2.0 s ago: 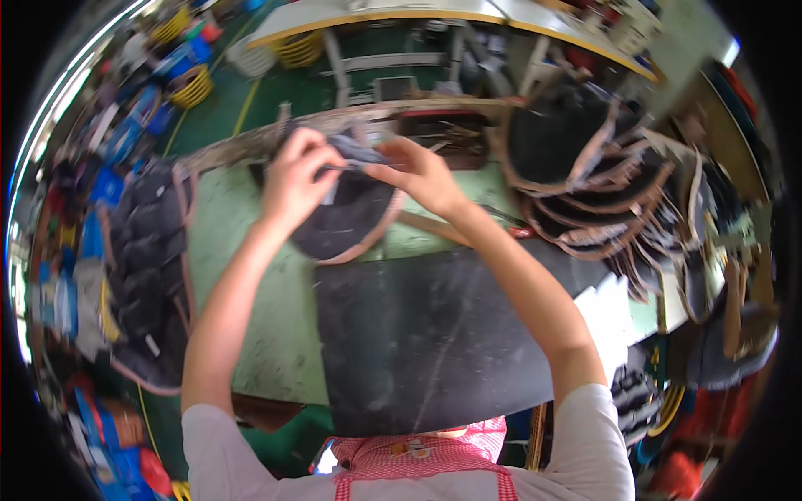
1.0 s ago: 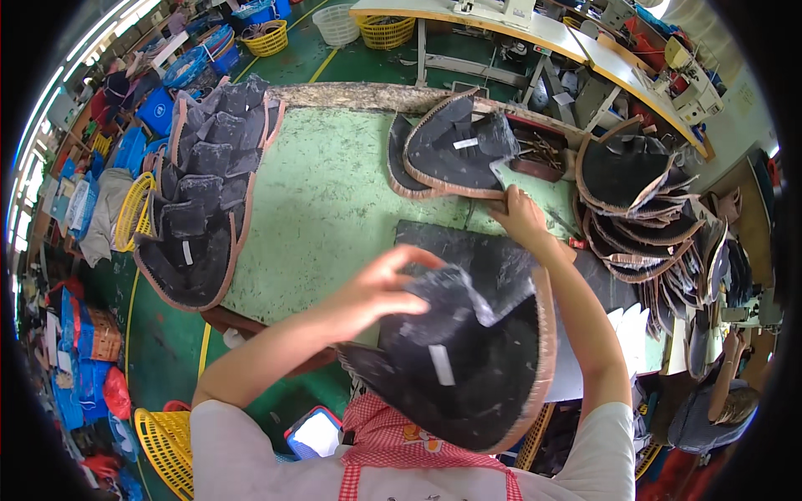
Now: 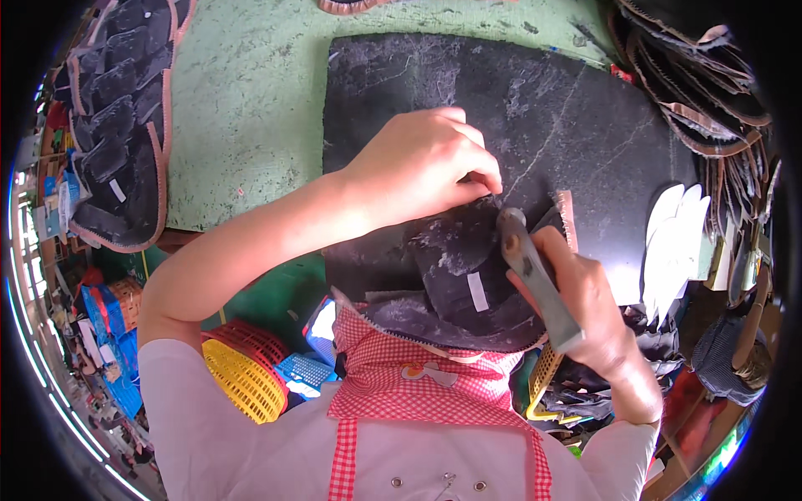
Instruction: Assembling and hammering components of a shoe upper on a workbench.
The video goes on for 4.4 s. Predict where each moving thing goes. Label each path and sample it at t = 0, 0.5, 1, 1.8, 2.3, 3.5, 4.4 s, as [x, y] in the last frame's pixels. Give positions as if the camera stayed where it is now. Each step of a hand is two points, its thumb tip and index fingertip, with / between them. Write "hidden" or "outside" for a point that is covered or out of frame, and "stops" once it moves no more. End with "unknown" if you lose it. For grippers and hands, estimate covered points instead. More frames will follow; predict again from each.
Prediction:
metal hammer with wooden handle: [533, 269] [544, 251] [532, 221] [554, 159] [515, 181] [528, 178] [489, 170]
left hand: [478, 187]/[488, 182] [462, 198]/[476, 188] [459, 203]/[469, 188] [460, 209]/[467, 197] [456, 221]/[458, 208] [460, 229]/[454, 224] [429, 240]/[430, 229]
right hand: [519, 283]/[536, 262] [531, 279]/[540, 255] [519, 246]/[526, 226] [538, 211]/[547, 191] [529, 212]/[533, 192] [537, 223]/[531, 200] [511, 224]/[502, 202]

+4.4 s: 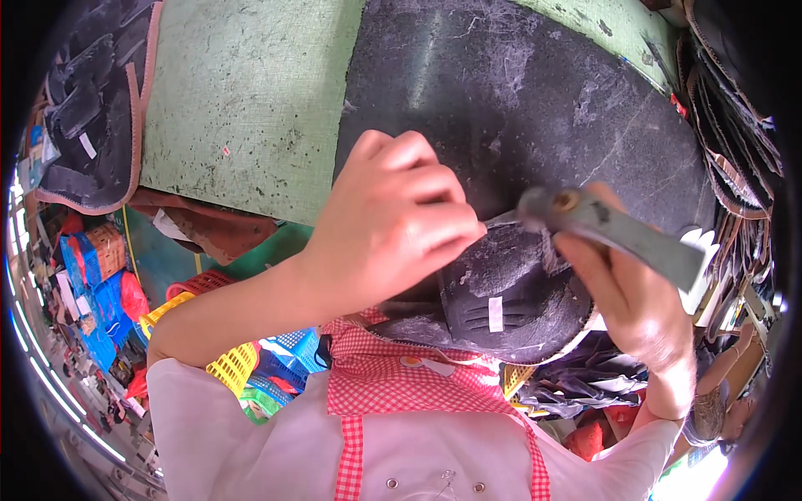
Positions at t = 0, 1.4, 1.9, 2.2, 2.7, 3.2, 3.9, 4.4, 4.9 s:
metal hammer with wooden handle: [601, 225] [661, 336] [637, 294] [596, 290] [597, 291] [649, 234] [577, 251] [629, 215] [609, 225]
black shoe upper with tan trim: [501, 301] [520, 370] [480, 300] [483, 292] [476, 281] [477, 280] [458, 277] stops
left hand: [457, 241]/[464, 231] [545, 309]/[530, 287] [483, 211]/[479, 195] [479, 211]/[482, 203] [496, 207]/[508, 197] [490, 223]/[494, 213] [456, 197]/[476, 190] [457, 202]/[479, 186] [455, 204]/[474, 196]
right hand: [563, 254]/[560, 226] [587, 329]/[627, 263] [587, 280]/[603, 264] [556, 296]/[565, 272] [557, 300]/[565, 275] [576, 266]/[579, 231] [541, 265]/[544, 236] [568, 253]/[570, 186] [564, 243]/[560, 209]

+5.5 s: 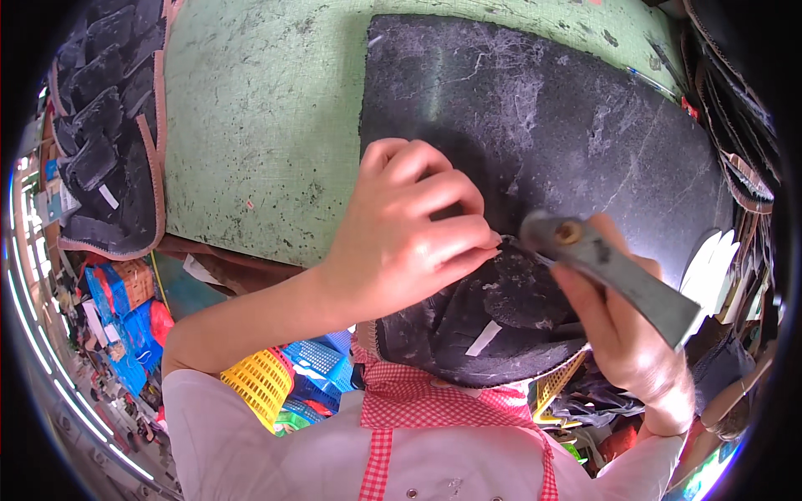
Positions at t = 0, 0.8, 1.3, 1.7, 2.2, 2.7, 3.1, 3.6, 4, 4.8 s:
metal hammer with wooden handle: [601, 261] [582, 268] [592, 281] [661, 206] [681, 226] [681, 226] [681, 226] [663, 218] [694, 377] [612, 302]
black shoe upper with tan trim: [479, 326] [484, 328] [495, 325] [489, 339] [214, 140] stops
black shoe upper with tan trim: outside outside outside outside outside outside [573, 7] [477, 295] [504, 303] [487, 331]
left hand: [479, 250]/[479, 241] [475, 252]/[479, 246] [475, 278]/[468, 240] [456, 300]/[472, 264] outside outside unknown
right hand: [557, 287]/[570, 210] [549, 287]/[550, 227] [553, 263]/[557, 241] [634, 198]/[654, 182] outside unknown

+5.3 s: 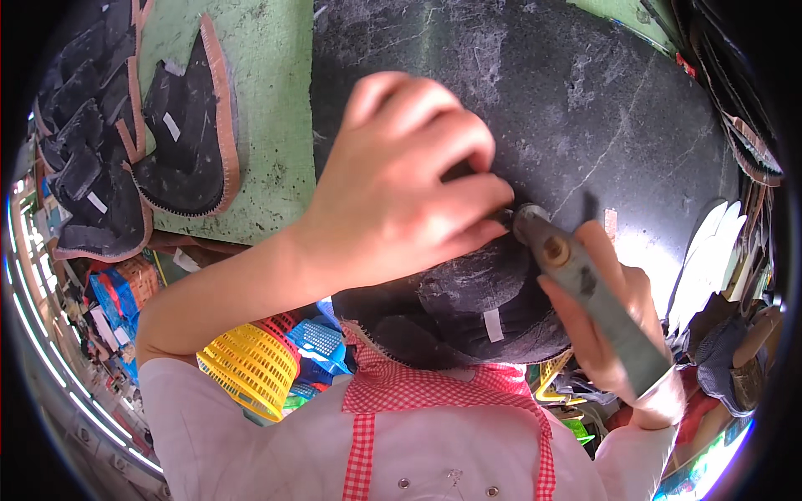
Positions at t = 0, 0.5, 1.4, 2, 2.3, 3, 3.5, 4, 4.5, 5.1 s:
metal hammer with wooden handle: [584, 283] [577, 281] [627, 276] [599, 255] [597, 258] [556, 268] [550, 275] [597, 301] [633, 254] [596, 256]
black shoe upper with tan trim: [474, 311] [475, 311] [492, 307] [491, 309] [493, 311] [487, 309] [478, 306] [457, 292] stops
left hand: [470, 222]/[491, 202] [467, 229]/[482, 212] [473, 233]/[471, 234] [460, 247]/[460, 244] [453, 258]/[471, 249] [438, 258]/[433, 255] [434, 251]/[441, 238] [492, 201]/[513, 190] [486, 215]/[505, 205] [459, 206]/[479, 191]
right hand: [558, 279]/[558, 249] [559, 275]/[559, 237] [574, 253]/[578, 222] [559, 264]/[557, 227] [538, 279]/[547, 243] [535, 283]/[526, 257] [527, 263]/[544, 214] [565, 308]/[566, 275] [590, 262]/[592, 222] [555, 259]/[557, 228]

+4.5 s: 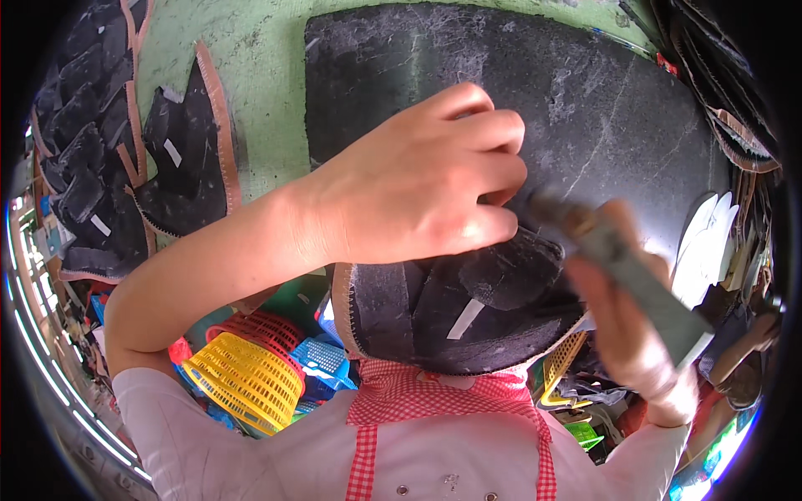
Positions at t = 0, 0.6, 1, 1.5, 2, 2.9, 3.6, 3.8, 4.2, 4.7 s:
metal hammer with wooden handle: [614, 257] [581, 264] [571, 233] [558, 254] [560, 242] [531, 266] [622, 146] [627, 137] [632, 163] [649, 185]
black shoe upper with tan trim: [457, 311] [455, 308] [453, 309] [457, 314] [465, 313] [465, 322] [422, 283] [220, 172] [205, 170] [205, 170]
black shoe upper with tan trim: outside outside outside outside outside outside outside outside outside [644, 230]
left hand: [475, 231]/[492, 221] [449, 224]/[466, 209] [441, 219]/[449, 201] [440, 233]/[454, 207] [451, 239]/[454, 226] [460, 244]/[453, 239] [345, 258]/[321, 235] [155, 168]/[135, 157] [196, 78]/[187, 39] unknown
right hand: [575, 268]/[574, 230] [541, 268]/[541, 239] [531, 266]/[526, 213] [524, 271]/[519, 224] [532, 248]/[529, 208] [528, 253]/[525, 242] [625, 166]/[638, 143] [624, 156]/[637, 134] unknown

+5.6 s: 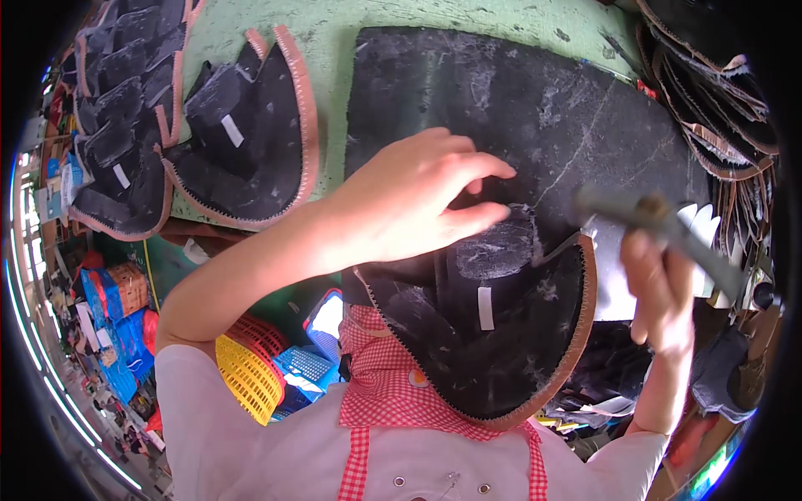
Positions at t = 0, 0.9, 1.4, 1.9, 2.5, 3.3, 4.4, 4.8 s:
metal hammer with wooden handle: [658, 228] [582, 277] [572, 280] [582, 258] [565, 268] [582, 224] [587, 299] [579, 283]
black shoe upper with tan trim: [486, 313] [478, 310] [479, 311] [478, 311] [480, 312] [483, 314] [470, 297] [472, 299]
left hand: [482, 209]/[503, 180] [497, 202]/[508, 198] [485, 214]/[499, 194] [477, 208]/[490, 192] [477, 218]/[491, 191] [467, 229]/[472, 215] [501, 186]/[500, 178] [491, 191]/[497, 182]
right hand: [624, 249]/[625, 207] [566, 255]/[571, 236] [557, 251]/[556, 239] [552, 252]/[551, 217] [549, 249]/[550, 231] [546, 242]/[546, 207] [552, 299]/[558, 274] [558, 274]/[558, 254]

